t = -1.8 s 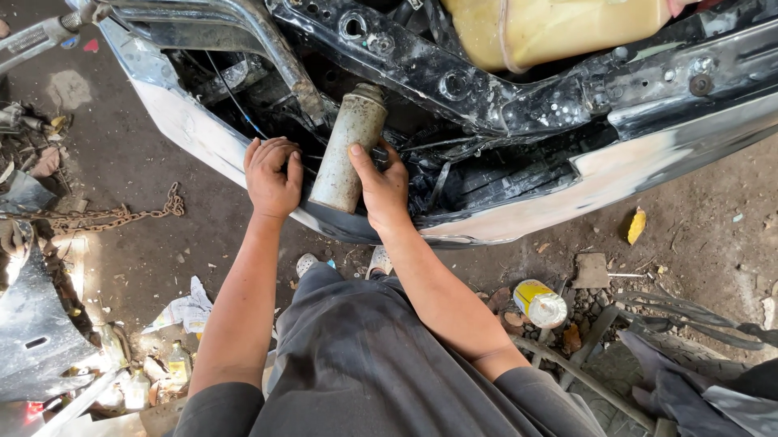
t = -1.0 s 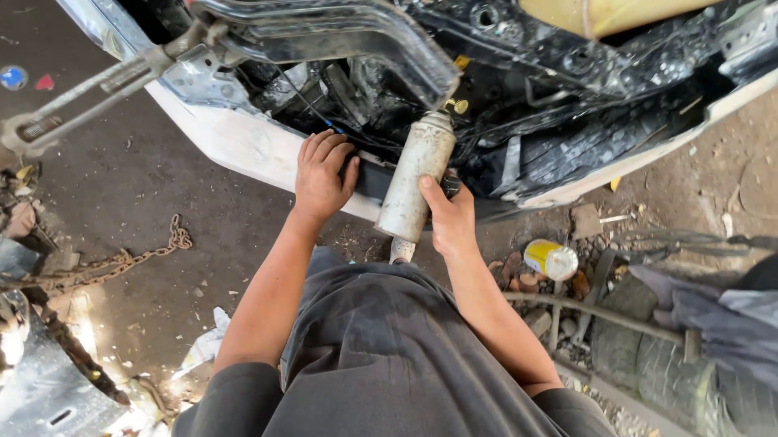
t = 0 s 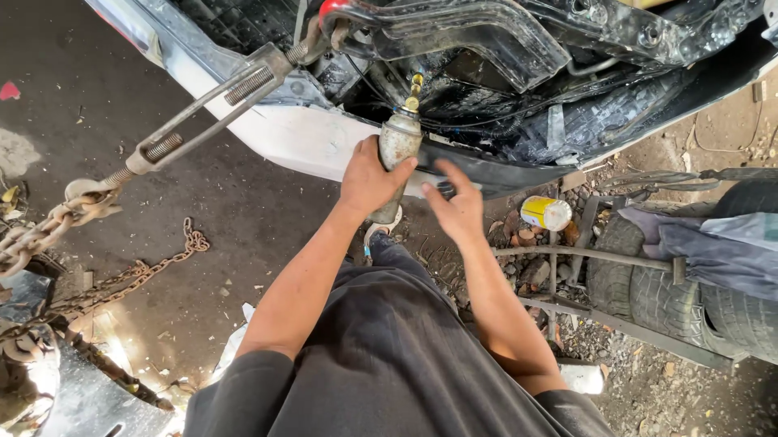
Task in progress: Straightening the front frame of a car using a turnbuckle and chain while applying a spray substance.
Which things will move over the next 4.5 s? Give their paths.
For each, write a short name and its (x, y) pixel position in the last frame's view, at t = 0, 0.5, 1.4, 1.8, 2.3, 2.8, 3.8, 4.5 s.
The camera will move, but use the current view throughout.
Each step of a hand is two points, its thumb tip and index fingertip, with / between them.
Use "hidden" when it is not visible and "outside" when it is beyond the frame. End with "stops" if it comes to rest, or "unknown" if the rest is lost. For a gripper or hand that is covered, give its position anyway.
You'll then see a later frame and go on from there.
small black lighter: (445, 189) (459, 183) stops
left hand: (413, 163)/(382, 146) (403, 152)/(376, 139) (403, 146)/(377, 134) (413, 152)/(388, 139) (410, 157)/(383, 146) (404, 148)/(378, 137) (407, 150)/(382, 140) (402, 142)/(374, 135)
right hand: (425, 187)/(440, 159) (447, 184)/(472, 148) stops

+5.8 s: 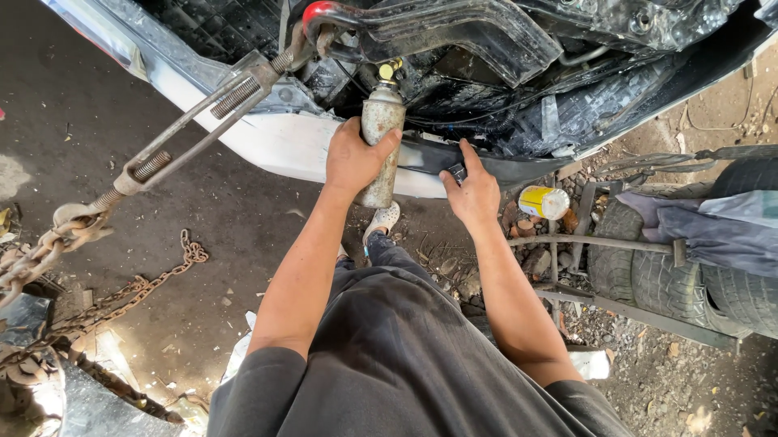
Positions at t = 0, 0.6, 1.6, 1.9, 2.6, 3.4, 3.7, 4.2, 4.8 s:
gas torch canister with brass nozzle: (381, 144) (394, 153) (389, 154) (392, 155) (390, 142) (376, 124) (383, 130) (387, 132) (394, 134)
small black lighter: (456, 172) (457, 173) (452, 169) (442, 167) (442, 159) (447, 157) stops
left hand: (397, 132)/(373, 132) (411, 145)/(387, 139) (406, 149)/(382, 137) (410, 152)/(384, 141) (404, 153)/(375, 125) (393, 136)/(361, 110) (400, 141)/(366, 110) (404, 146)/(373, 113) (406, 150)/(380, 119)
right hand: (443, 176)/(466, 138) (444, 175)/(468, 138) (443, 173)/(463, 137) (432, 172)/(450, 139) (432, 165)/(458, 138) stops

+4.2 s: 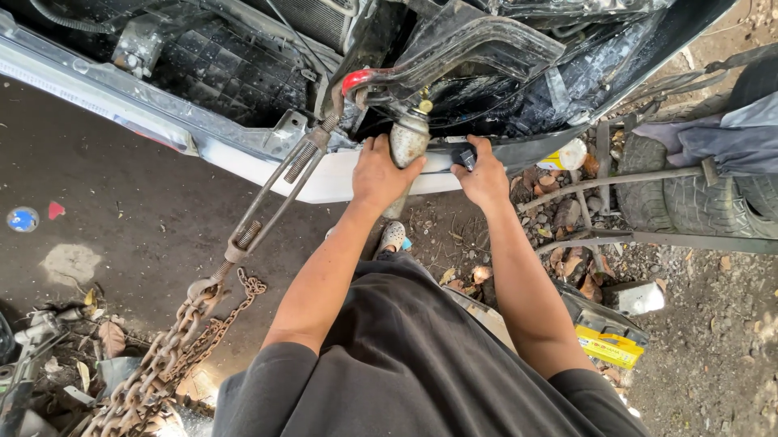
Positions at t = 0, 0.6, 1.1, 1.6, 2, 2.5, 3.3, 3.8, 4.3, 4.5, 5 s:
left hand: (424, 163)/(387, 139) (427, 167)/(395, 143) (415, 161)/(378, 139) (408, 157)/(370, 138) (423, 169)/(386, 145) (420, 164)/(385, 145) (430, 166)/(396, 141) (419, 161)/(384, 143) (420, 159)/(385, 139) (414, 156)/(377, 137) (428, 168)/(395, 146)

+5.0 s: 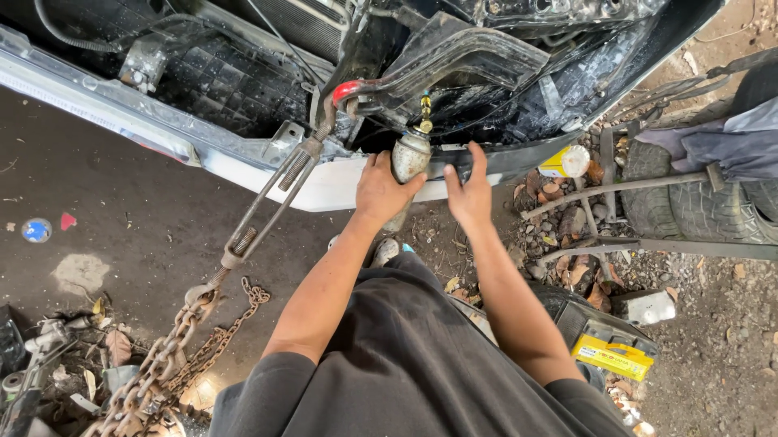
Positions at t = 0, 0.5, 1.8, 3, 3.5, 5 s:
gas torch canister with brass nozzle: (406, 171) (412, 176) (387, 173) (377, 158) (375, 156) (384, 167)
small black lighter: (463, 176) (431, 205) (403, 186) (390, 172) (388, 175) (399, 183)
left hand: (424, 177)/(392, 156) (428, 179)/(396, 162) (331, 186)/(296, 129) (331, 189)/(305, 138) stops
right hand: (448, 167)/(474, 144) (411, 214)/(424, 182) (372, 185)/(403, 168) (358, 171)/(387, 158) (357, 175)/(386, 161) (369, 177)/(400, 166)

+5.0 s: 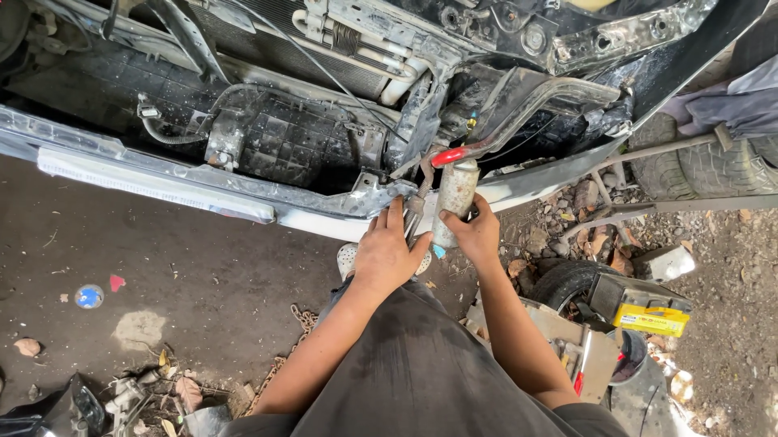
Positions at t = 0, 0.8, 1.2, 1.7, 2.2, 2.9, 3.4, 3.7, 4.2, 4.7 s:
gas torch canister with brass nozzle: (455, 199) (458, 200) (464, 201) (476, 200) (469, 203) (490, 206) (479, 208) (472, 209) (489, 209) (474, 210)
small black lighter: (472, 212) (476, 211) (482, 211) (493, 209) (488, 210) (508, 215) (496, 216) (491, 216) (506, 219) (492, 215)
left hand: (430, 237)/(394, 195) (433, 234)/(398, 193) (431, 230)/(401, 195) (409, 224)/(381, 200) (418, 223)/(392, 203) stops
right hand: (445, 212)/(467, 195) (448, 212)/(471, 194) (457, 217)/(475, 193) (472, 217)/(483, 192) (467, 223)/(475, 197) (486, 221)/(496, 200) (475, 228)/(484, 203) (472, 229)/(477, 204) (486, 227)/(493, 205) (472, 228)/(478, 203)

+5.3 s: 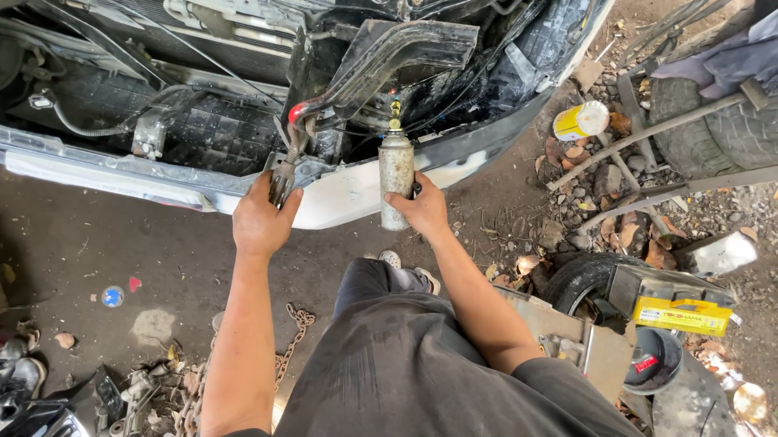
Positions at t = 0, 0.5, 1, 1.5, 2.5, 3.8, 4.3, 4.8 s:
left hand: (300, 191)/(275, 176) (304, 191)/(278, 175) (306, 191)/(278, 172) (303, 191)/(277, 171) (300, 191)/(277, 175) (299, 191)/(273, 172) (296, 188)/(273, 167) (405, 193)/(395, 177)
right hand: (388, 197)/(409, 173) (380, 200)/(396, 174) (391, 200)/(410, 179) (385, 196)/(405, 173) (382, 194)/(400, 170) (378, 198)/(393, 173) (386, 198)/(402, 174) (400, 210)/(409, 178)

